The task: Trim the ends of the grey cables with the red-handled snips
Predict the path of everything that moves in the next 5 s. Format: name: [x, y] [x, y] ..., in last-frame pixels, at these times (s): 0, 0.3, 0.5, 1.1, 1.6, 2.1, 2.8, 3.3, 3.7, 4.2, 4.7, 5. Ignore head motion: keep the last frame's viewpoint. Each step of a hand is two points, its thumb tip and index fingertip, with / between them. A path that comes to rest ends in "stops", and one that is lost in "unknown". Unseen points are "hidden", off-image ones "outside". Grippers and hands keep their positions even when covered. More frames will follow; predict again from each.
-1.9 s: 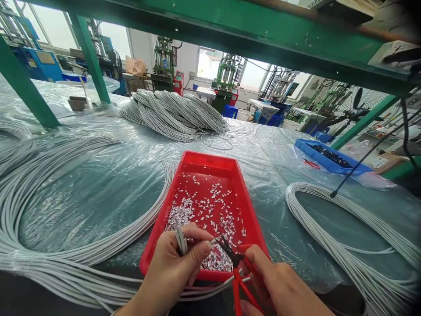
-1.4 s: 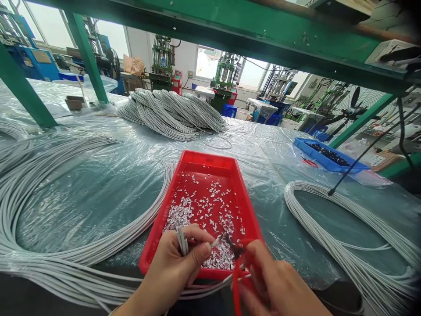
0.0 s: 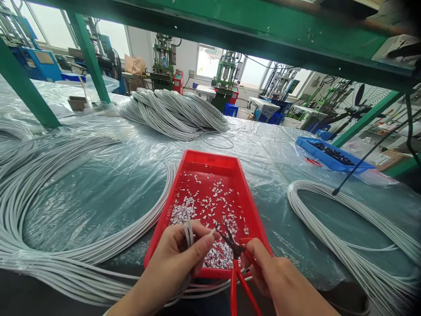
red-handled snips: hidden hidden [293, 253] [234, 266] [231, 264] [232, 264] [237, 261] [252, 254] [243, 254] [252, 239] [258, 242] [243, 243]
bunch of grey cables: [189, 237] [189, 243] [186, 246] [188, 243] [188, 242] [188, 240] [186, 238] [192, 243] [189, 244] [195, 242] [195, 243] [195, 239]
left hand: [217, 232]/[214, 242] [217, 245]/[214, 254] [217, 243]/[216, 250] [215, 241]/[209, 247] [218, 246]/[210, 251] [219, 242]/[208, 248] [214, 234]/[210, 240] [217, 241]/[211, 249] [211, 236]/[210, 246] [218, 247]/[215, 251] [220, 243]/[217, 249] [216, 240]/[215, 244]

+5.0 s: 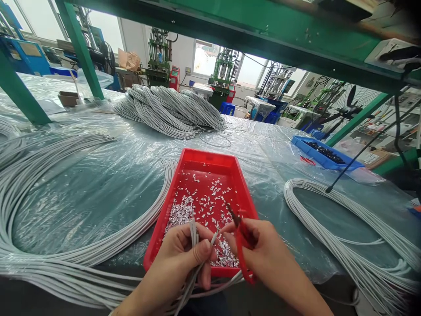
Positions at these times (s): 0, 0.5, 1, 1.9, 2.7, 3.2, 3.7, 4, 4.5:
red-handled snips: [242, 241] [242, 262] [242, 256] [246, 265] [278, 249] [263, 262] [248, 275] [251, 279] [245, 239]
bunch of grey cables: [195, 238] [193, 236] [192, 238] [192, 243] [204, 252] [194, 238] [194, 240] [201, 244] [199, 249]
left hand: [216, 238]/[215, 242] [216, 232]/[215, 235] [216, 236]/[216, 242] [217, 240]/[220, 240] [218, 261]/[220, 269] [217, 245]/[215, 245] [219, 251]/[211, 251] [214, 256]/[211, 276] [225, 260]/[222, 275]
right hand: [226, 241]/[227, 241] [233, 256]/[230, 230] [254, 255]/[253, 246] [249, 303]/[239, 243] [267, 259]/[263, 232] unknown

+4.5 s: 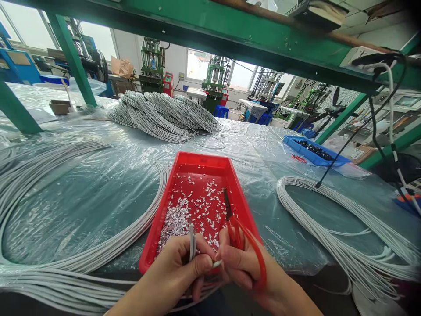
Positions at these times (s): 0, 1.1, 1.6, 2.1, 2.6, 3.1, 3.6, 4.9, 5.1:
red-handled snips: [236, 233] [240, 238] [232, 234] [232, 234] [243, 217] [238, 227] [227, 212] [229, 247] [229, 246]
bunch of grey cables: [192, 246] [193, 237] [195, 251] [195, 236] [190, 235] [190, 232] [179, 232] [179, 230] [180, 228]
left hand: [217, 254]/[215, 269] [221, 242]/[207, 252] [222, 273]/[208, 271] [215, 239]/[208, 247] [209, 238]/[209, 249] [210, 231]/[212, 240] [203, 230]/[205, 224] [204, 228]/[203, 227] [205, 228]/[202, 227]
right hand: [213, 248]/[222, 259] [207, 250]/[217, 249] [218, 237]/[213, 259] [212, 236]/[218, 233] [213, 227]/[220, 224] [207, 236]/[219, 231] [220, 217]/[225, 224] [231, 266]/[224, 246] [232, 270]/[225, 247]

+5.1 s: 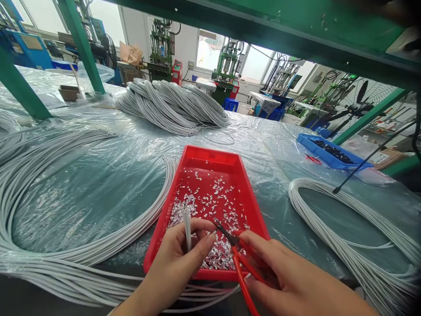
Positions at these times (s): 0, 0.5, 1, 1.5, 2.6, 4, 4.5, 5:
red-handled snips: [239, 253] [250, 241] [242, 250] [243, 249] [242, 258] hidden hidden hidden
bunch of grey cables: [187, 230] [189, 226] [189, 228] [190, 228] [188, 231] [185, 247] [188, 246] [190, 248]
left hand: [215, 233]/[212, 230] [215, 225]/[213, 225] [219, 229]/[213, 228] [218, 228]/[214, 229] [221, 234]/[219, 237] [222, 247]/[216, 243] [223, 247]/[213, 247] [217, 246]/[215, 270]
right hand: [244, 282]/[234, 252] [255, 275]/[240, 224] [246, 279]/[233, 238] [249, 268]/[235, 245] [259, 290]/[238, 256] unknown

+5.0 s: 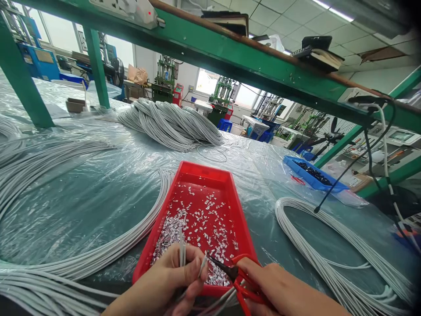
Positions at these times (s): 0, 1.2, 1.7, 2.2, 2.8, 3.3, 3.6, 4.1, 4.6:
red-handled snips: hidden [229, 233] [235, 231] [228, 262] [236, 253] [247, 251] [236, 275] [235, 280] [240, 280]
bunch of grey cables: [183, 255] [195, 245] [186, 241] [185, 242] [186, 243] [193, 240] [186, 248] [188, 247] [195, 251]
left hand: [206, 252]/[203, 276] [218, 254]/[207, 259] [208, 240]/[206, 235] [209, 243]/[204, 240] [209, 243]/[208, 238] [200, 247]/[212, 245] [206, 252]/[199, 258] [210, 256]/[205, 261] [210, 268]/[206, 282]

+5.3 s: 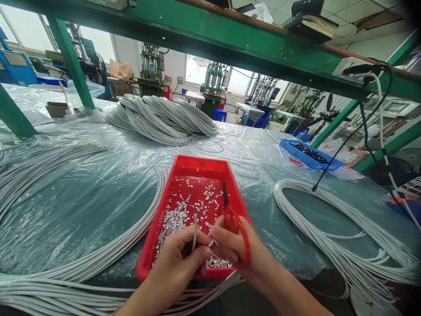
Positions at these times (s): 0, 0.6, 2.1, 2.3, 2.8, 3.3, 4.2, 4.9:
red-handled snips: [232, 224] [238, 204] [237, 235] [237, 215] [230, 203] [227, 245] [245, 230] [239, 256]
bunch of grey cables: [195, 235] [196, 235] [192, 235] [194, 233] [188, 225] [185, 228] [186, 224] [205, 240]
left hand: [214, 243]/[209, 251] [213, 245]/[208, 252] [210, 240]/[205, 251] [210, 245]/[210, 256] [206, 227]/[203, 224] [203, 227]/[203, 225] [202, 227]/[208, 228] [209, 237]/[214, 233]
right hand: [211, 236]/[221, 245] [212, 215]/[221, 221] [220, 245]/[225, 241] [211, 239]/[221, 234] [221, 212]/[224, 212] [235, 281]/[226, 246] [239, 245]/[230, 216] [244, 282]/[234, 240]

